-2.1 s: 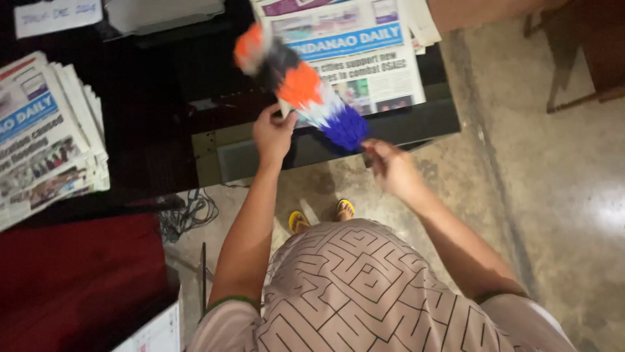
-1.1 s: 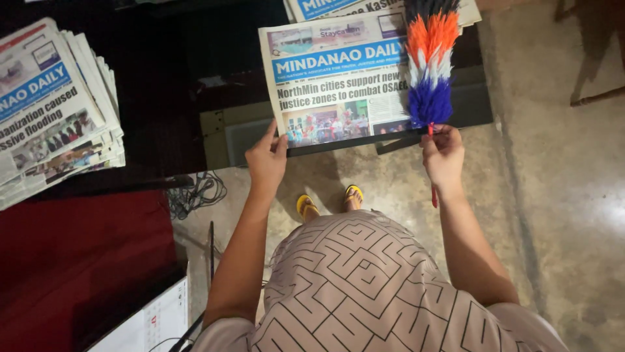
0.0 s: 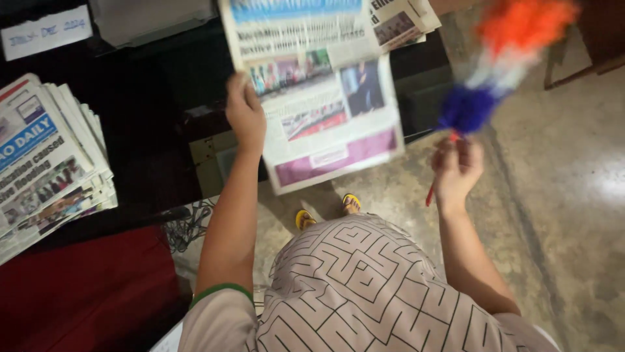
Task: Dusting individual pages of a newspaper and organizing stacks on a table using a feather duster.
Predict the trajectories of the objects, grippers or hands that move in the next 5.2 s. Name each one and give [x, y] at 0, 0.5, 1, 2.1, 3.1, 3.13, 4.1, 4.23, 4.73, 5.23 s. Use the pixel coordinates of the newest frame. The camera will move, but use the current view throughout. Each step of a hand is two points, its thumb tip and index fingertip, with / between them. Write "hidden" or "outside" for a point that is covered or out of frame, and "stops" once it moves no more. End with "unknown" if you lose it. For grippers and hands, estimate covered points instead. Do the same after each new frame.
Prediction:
multicolored feather duster: [505, 54] [395, 47] [460, 73] [445, 61] [435, 49] [435, 48] [245, 121] [262, 24] [270, 92] [354, 68]
newspaper with 'NorthMin cities' headline: [317, 73] [313, 79] [316, 85] [324, 87] [318, 98] [317, 99] [252, 105] [245, 107] [245, 110] [241, 111]
left hand: [249, 83]/[246, 76] [258, 93]/[260, 81] [272, 82]/[253, 66] [354, 167]/[353, 165] [252, 180]/[252, 178] [242, 181]/[242, 176] [198, 198]/[189, 201] [196, 203]/[192, 203] [193, 201]/[184, 206] [188, 200]/[178, 210]
right hand: [452, 139]/[449, 143] [410, 129]/[406, 113] [457, 153]/[456, 144] [445, 148]/[444, 136] [432, 137]/[427, 128] [428, 138]/[424, 129] [305, 114]/[315, 108] [316, 96]/[313, 75] [350, 112]/[344, 95] [400, 140]/[397, 130]

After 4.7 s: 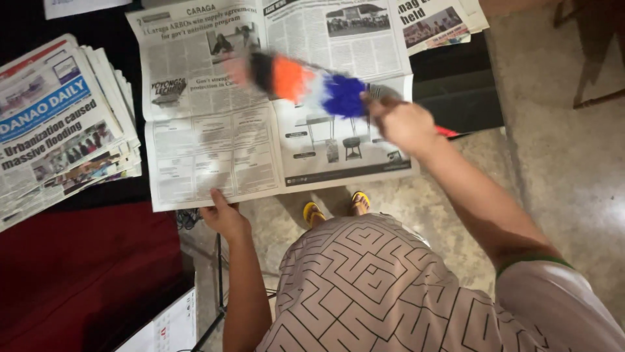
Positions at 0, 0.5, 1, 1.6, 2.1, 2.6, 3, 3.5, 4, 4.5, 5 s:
multicolored feather duster: [303, 84] [390, 68] [506, 40] [485, 45] [480, 47] [452, 51] [474, 40] [478, 42] [441, 65] [429, 62] [451, 52]
left hand: [212, 186]/[202, 190] [208, 185]/[196, 194] [369, 184]/[367, 169] [360, 180]/[347, 179] [344, 172]/[339, 168] [298, 174]/[300, 174] [294, 169]/[290, 174] [322, 173]/[310, 171] [341, 181]/[345, 182] [355, 187]/[351, 182] [360, 176]/[369, 167]
right hand: [383, 112]/[378, 94] [429, 146]/[427, 136] [479, 131]/[478, 123] [470, 134]/[468, 127] [466, 135]/[464, 128] [453, 135]/[447, 130] [463, 131]/[458, 125] [464, 134]/[462, 128] [426, 133]/[418, 148] [402, 148]/[416, 157] [411, 134]/[405, 142]

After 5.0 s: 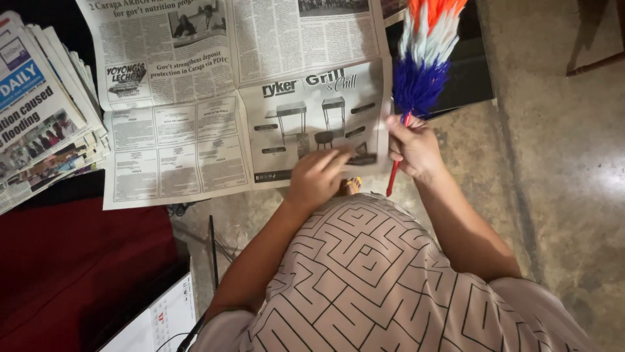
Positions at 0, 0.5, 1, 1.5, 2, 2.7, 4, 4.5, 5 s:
multicolored feather duster: [430, 24] [420, 37] [381, 6] outside outside outside [320, 2] outside [389, 85]
newspaper with 'NorthMin cities' headline: [239, 90] [269, 94] [258, 109] [261, 109] [283, 90] [287, 92] [288, 84] [278, 81] [274, 82]
left hand: [341, 162]/[350, 151] [235, 164]/[245, 166] [170, 195]/[174, 190] [164, 188]/[172, 192] [179, 197]/[181, 189] [144, 120]/[152, 137] [165, 127]/[157, 132] [158, 126]/[149, 132] [155, 125]/[145, 131]
right hand: [391, 116]/[386, 124] [398, 109]/[382, 112] [378, 97]/[372, 98] [382, 57]/[387, 68] [428, 38]/[429, 48] [436, 34]/[434, 32] [363, 78]/[363, 62] [380, 78]/[390, 73] [437, 152]/[434, 142]

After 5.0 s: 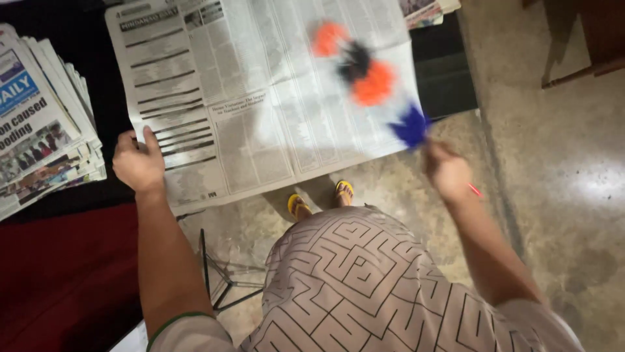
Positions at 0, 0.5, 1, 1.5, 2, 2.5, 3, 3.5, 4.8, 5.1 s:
multicolored feather duster: [381, 93] [502, 65] [499, 73] [480, 50] [457, 9] [459, 5] [315, 49] [314, 19] [504, 84] [488, 70]
newspaper with 'NorthMin cities' headline: [269, 88] [270, 88] [270, 89] [272, 93] [276, 97] [272, 94] [277, 94] [276, 99] stops
left hand: [148, 129]/[138, 135] [332, 149]/[332, 136] [361, 163]/[363, 164] [339, 145]/[337, 147] [266, 156]/[270, 154] [199, 199]/[200, 202] [176, 194]/[177, 200] [177, 196]/[176, 203] [171, 189]/[137, 214] [336, 192]/[337, 157]
right hand: [427, 157]/[424, 148] [477, 144]/[478, 140] [475, 145]/[475, 144] [450, 116]/[444, 124] [409, 95]/[426, 97] [411, 99]/[426, 104] [370, 141]/[373, 139] [350, 94]/[350, 78] [482, 154]/[481, 161] [467, 150]/[468, 156]

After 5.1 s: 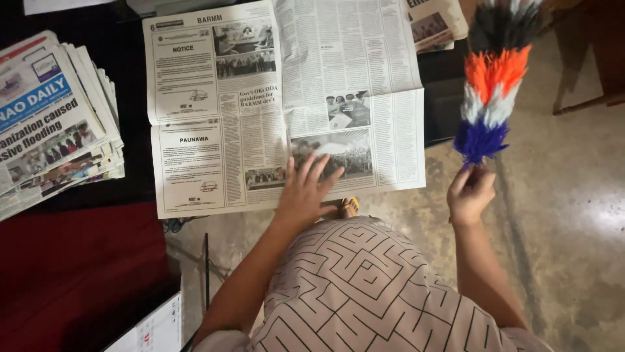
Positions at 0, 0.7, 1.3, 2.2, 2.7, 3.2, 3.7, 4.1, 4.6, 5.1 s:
multicolored feather duster: [492, 88] [472, 62] [250, 166] [384, 59] [411, 60] [370, 94] [313, 51] [296, 60] [270, 120] [385, 55]
newspaper with 'NorthMin cities' headline: [283, 110] [207, 113] [223, 130] [249, 107] [56, 96] [52, 134] [30, 102] stops
newspaper with 'Task force Kasinag' headline: [430, 20] [430, 20] [430, 20] [430, 20] [430, 20] [430, 20] [430, 20] [370, 6] [346, 63] [329, 87]
left hand: [339, 202]/[341, 167] [240, 206]/[247, 208] [247, 217]/[255, 222] [301, 175]/[287, 140] outside outside [210, 153]/[203, 153] [279, 191]/[277, 189] [287, 183]/[284, 175] [283, 136]/[270, 126]
right hand: [471, 166]/[472, 172] [450, 152]/[459, 150] [321, 149]/[341, 155] [409, 138]/[410, 127] [425, 145]/[422, 139] [413, 152]/[420, 154] [380, 75]/[378, 66] [370, 81]/[371, 79] [335, 142]/[339, 130] [384, 132]/[405, 130]

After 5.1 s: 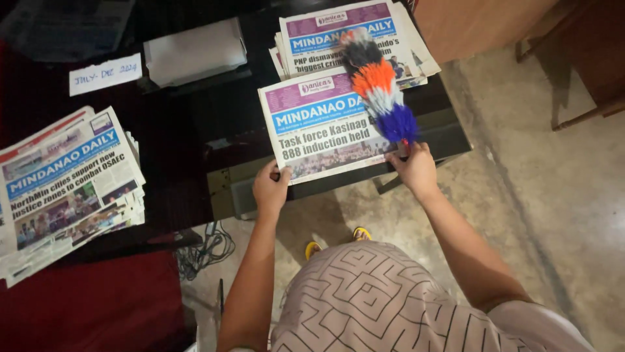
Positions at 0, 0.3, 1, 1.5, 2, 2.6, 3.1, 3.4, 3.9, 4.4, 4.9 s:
multicolored feather duster: [378, 90] [368, 94] [453, 70] [393, 72] [367, 100] [319, 89] [408, 67] [407, 67] [415, 54] [391, 44] [449, 40]
newspaper with 'Task force Kasinag' headline: [327, 125] [330, 124] [362, 131] [319, 111] [317, 106] [316, 110] [312, 111] [310, 110] [307, 108] [300, 111] [261, 106]
left hand: [291, 172]/[278, 163] [292, 168]/[284, 163] [269, 186]/[268, 181] [264, 111]/[245, 113] [281, 112]/[273, 102] [344, 176]/[337, 161] [347, 186]/[345, 185] [341, 189]/[338, 189] [323, 180]/[323, 183] [278, 180]/[281, 182] [202, 194]/[207, 197]
right hand: [386, 159]/[406, 155] [384, 159]/[403, 159] [418, 144]/[415, 148] [392, 149]/[397, 151] [404, 162]/[400, 144] [371, 136]/[369, 131] [405, 128]/[402, 131] [404, 130]/[402, 133] [394, 116]/[401, 125] [362, 115]/[384, 115] [396, 98]/[417, 99]

